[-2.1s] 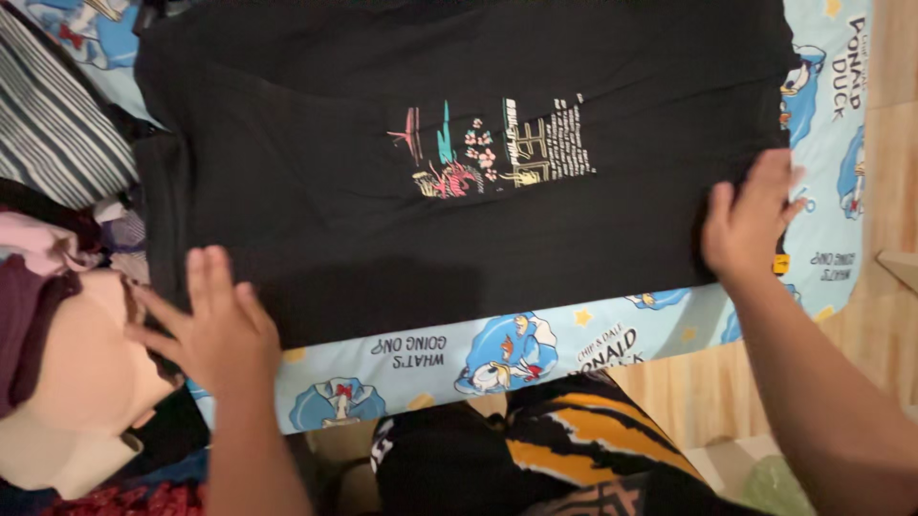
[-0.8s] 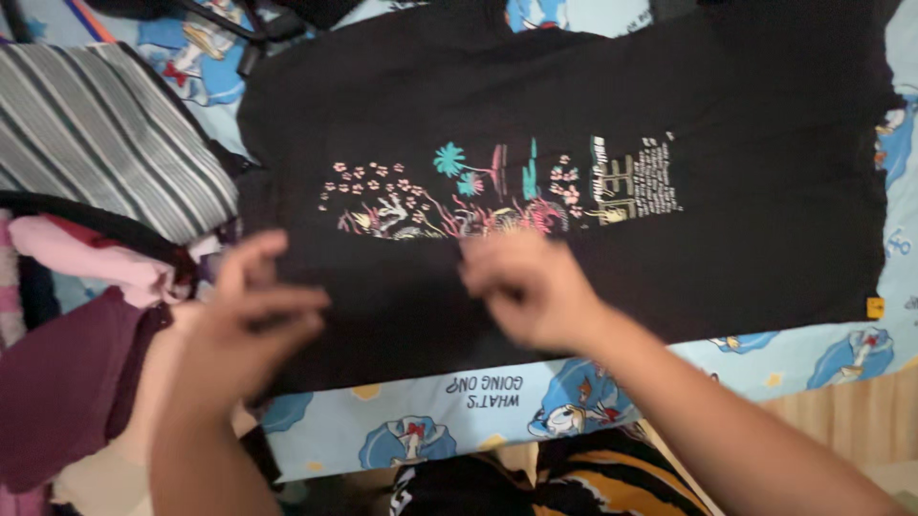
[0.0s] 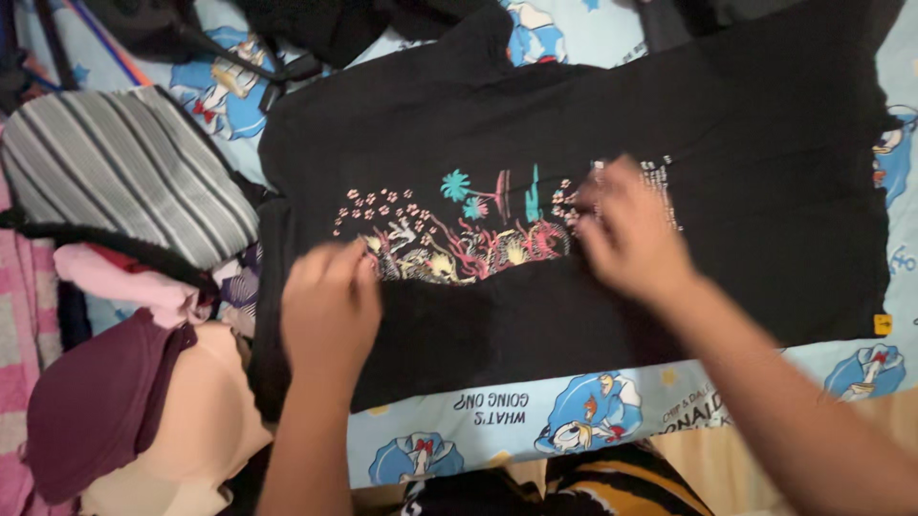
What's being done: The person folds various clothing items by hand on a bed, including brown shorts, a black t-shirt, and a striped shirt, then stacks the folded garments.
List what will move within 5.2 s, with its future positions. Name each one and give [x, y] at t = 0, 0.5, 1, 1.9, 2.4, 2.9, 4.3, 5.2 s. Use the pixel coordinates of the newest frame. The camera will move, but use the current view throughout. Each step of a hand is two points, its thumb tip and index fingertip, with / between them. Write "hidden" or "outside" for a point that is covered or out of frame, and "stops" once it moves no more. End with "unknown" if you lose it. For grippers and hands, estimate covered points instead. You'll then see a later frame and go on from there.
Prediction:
black graphic t-shirt: [567, 222] [590, 200] [592, 208] [612, 292] [634, 294] [623, 298] [641, 298] [659, 290]
left hand: [368, 264]/[361, 247] [357, 123]/[314, 91] [340, 119]/[324, 123] [382, 357]/[382, 339] [390, 331]/[367, 336] [435, 338]/[387, 333] [423, 355]/[422, 360] [432, 355]/[411, 317]
right hand: [584, 227]/[587, 196] [739, 56]/[739, 3] [720, 70]/[764, 19] [846, 263]/[827, 241] [600, 288]/[605, 257] [528, 299]/[552, 287] [548, 354]/[534, 321] [623, 302]/[610, 277]

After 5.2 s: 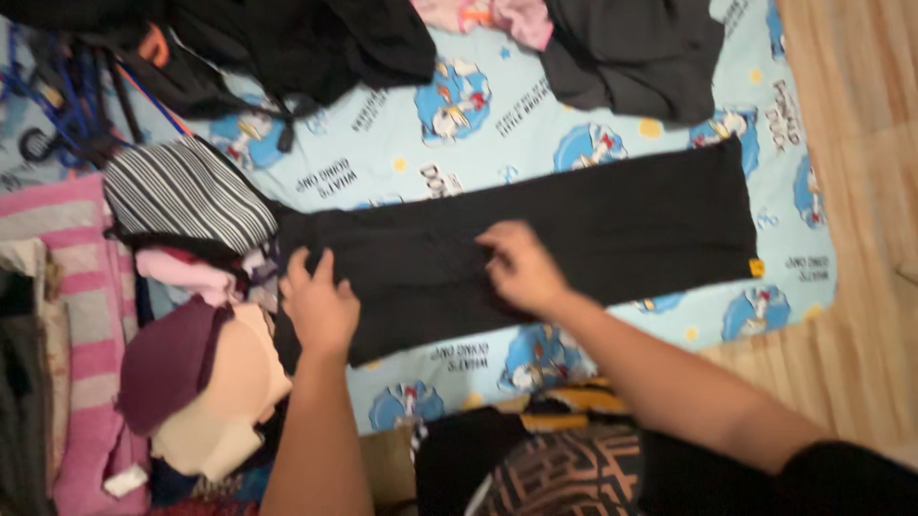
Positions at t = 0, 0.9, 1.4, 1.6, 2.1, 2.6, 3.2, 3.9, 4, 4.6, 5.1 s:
black graphic t-shirt: [524, 255] [490, 272] [504, 273] [507, 265] [588, 253] [500, 262] [490, 260] [493, 269] [495, 276] [497, 282] [496, 267]
left hand: [344, 290]/[329, 258] [390, 289]/[398, 246] [412, 280]/[394, 242] [445, 286]/[432, 250] [582, 243]/[563, 230] [484, 267]/[451, 260] [399, 295]/[378, 279] [498, 251]/[492, 225] [500, 257]/[484, 223] [420, 222]/[383, 198] [500, 253]/[479, 216]
right hand: [494, 262]/[482, 240] [687, 260]/[699, 238] [690, 240]/[702, 237] [730, 224]/[709, 223] [778, 202]/[756, 176] [592, 259]/[584, 239] [573, 231]/[595, 191] [513, 271]/[500, 247] [516, 276]/[514, 233] [549, 233]/[586, 183] [532, 263]/[545, 217]

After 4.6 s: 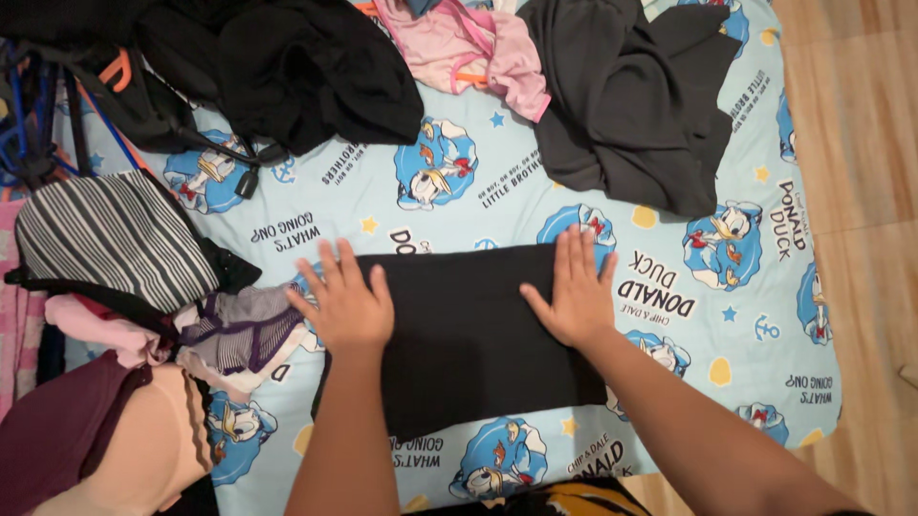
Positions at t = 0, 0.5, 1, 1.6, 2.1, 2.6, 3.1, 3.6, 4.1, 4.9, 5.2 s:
black graphic t-shirt: [466, 340] [466, 324] [464, 328] [464, 314] [463, 330] [448, 325] [409, 357] [432, 357] [57, 474] outside outside
left hand: [381, 267]/[340, 238] [471, 307]/[449, 265] [375, 328]/[348, 293] [424, 354]/[401, 317] [505, 321]/[494, 276] [356, 293]/[327, 258] [432, 323]/[419, 298] [438, 314]/[459, 289] [225, 324]/[282, 273] outside outside
right hand: [527, 285]/[570, 232] [507, 320]/[523, 268] [540, 323]/[572, 273] [538, 352]/[557, 300] [540, 254]/[539, 217] [583, 216]/[601, 221] [450, 370]/[478, 287] [518, 405]/[491, 417] [317, 210]/[278, 201] outside outside

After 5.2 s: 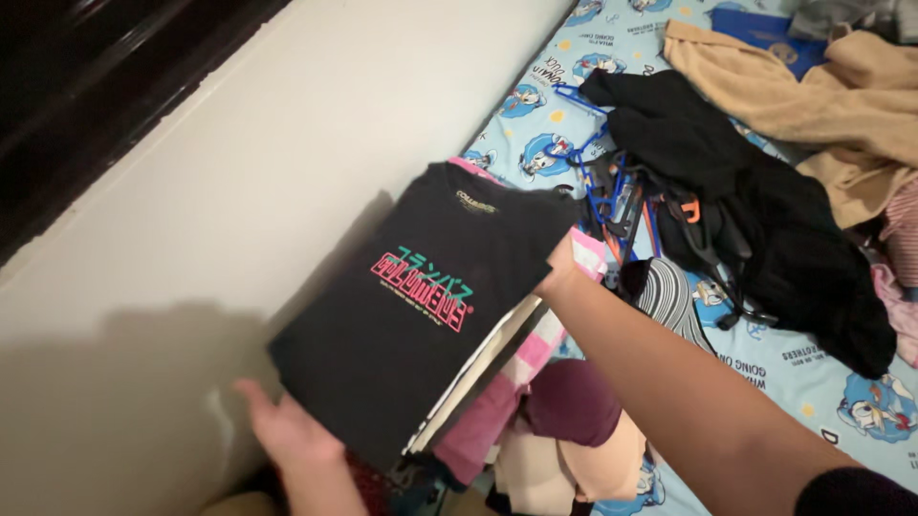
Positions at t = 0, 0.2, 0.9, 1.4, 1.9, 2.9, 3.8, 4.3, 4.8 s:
left hand: [305, 353]/[320, 330] [310, 372]/[303, 353] [771, 338]/[777, 232] outside outside outside outside outside [886, 487]/[866, 466]
right hand: [536, 189]/[495, 184] [565, 178]/[513, 179] [832, 354]/outside outside outside outside outside outside outside

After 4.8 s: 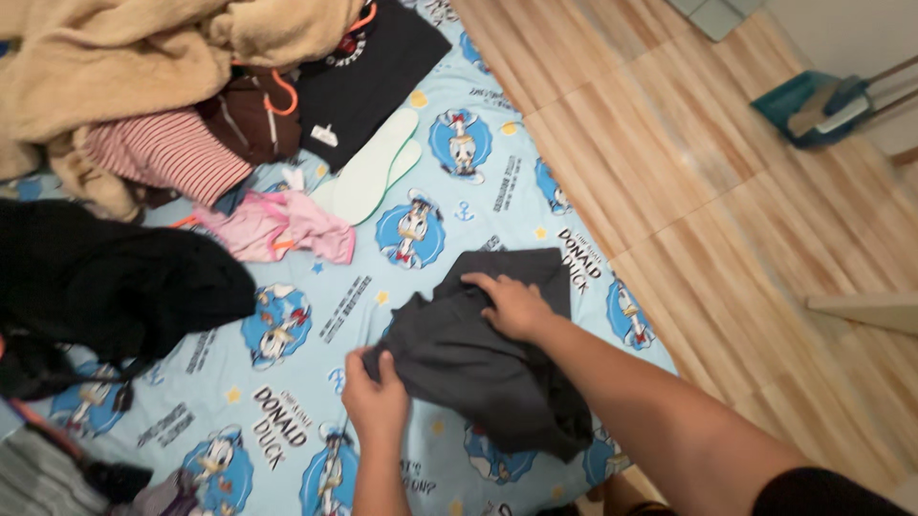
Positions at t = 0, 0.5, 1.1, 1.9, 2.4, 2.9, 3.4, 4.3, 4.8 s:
dark gray shorts: [485, 351] [499, 325] [568, 334] outside outside outside outside outside outside
left hand: [389, 357]/[376, 349] [492, 371]/[488, 352] [691, 311]/[673, 289] outside outside outside outside outside outside
right hand: [484, 318]/[468, 281] [485, 326]/[483, 329] [719, 348]/[709, 323] outside outside outside outside outside outside

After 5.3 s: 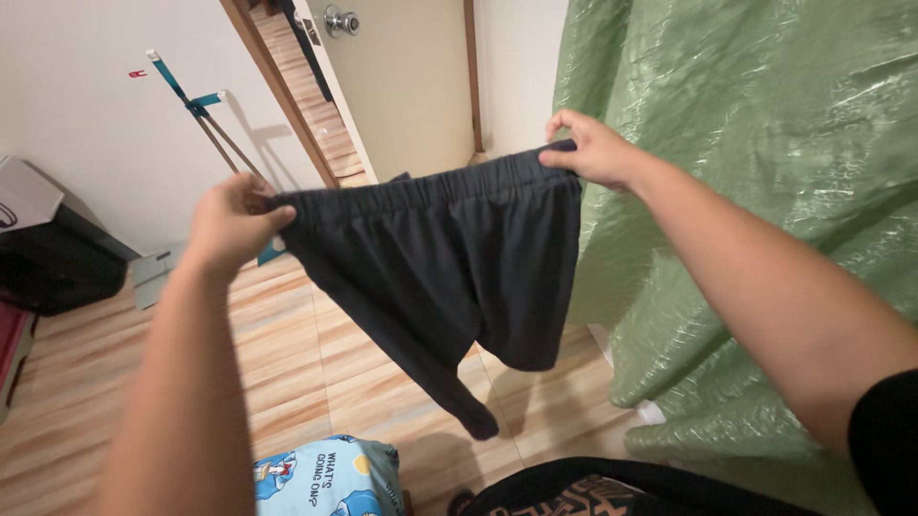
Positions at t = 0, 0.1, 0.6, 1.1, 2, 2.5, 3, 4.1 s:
dark gray shorts: [448, 272] [451, 281] [457, 270] [466, 263] [459, 292] [450, 244] [453, 224] [421, 245]
left hand: [289, 216]/[273, 210] [293, 217]/[287, 195] [366, 163]/[378, 150] [423, 156]/[422, 136] [428, 180]/[426, 174] [367, 165]/[366, 163] [354, 132]/[362, 113] [391, 118]/[400, 105]
right hand: [539, 159]/[546, 143] [549, 180]/[530, 154] [514, 139]/[507, 141] [453, 162]/[447, 156] [483, 211]/[469, 198] [486, 177]/[506, 159] [454, 141]/[455, 124] [502, 233]/[472, 270]

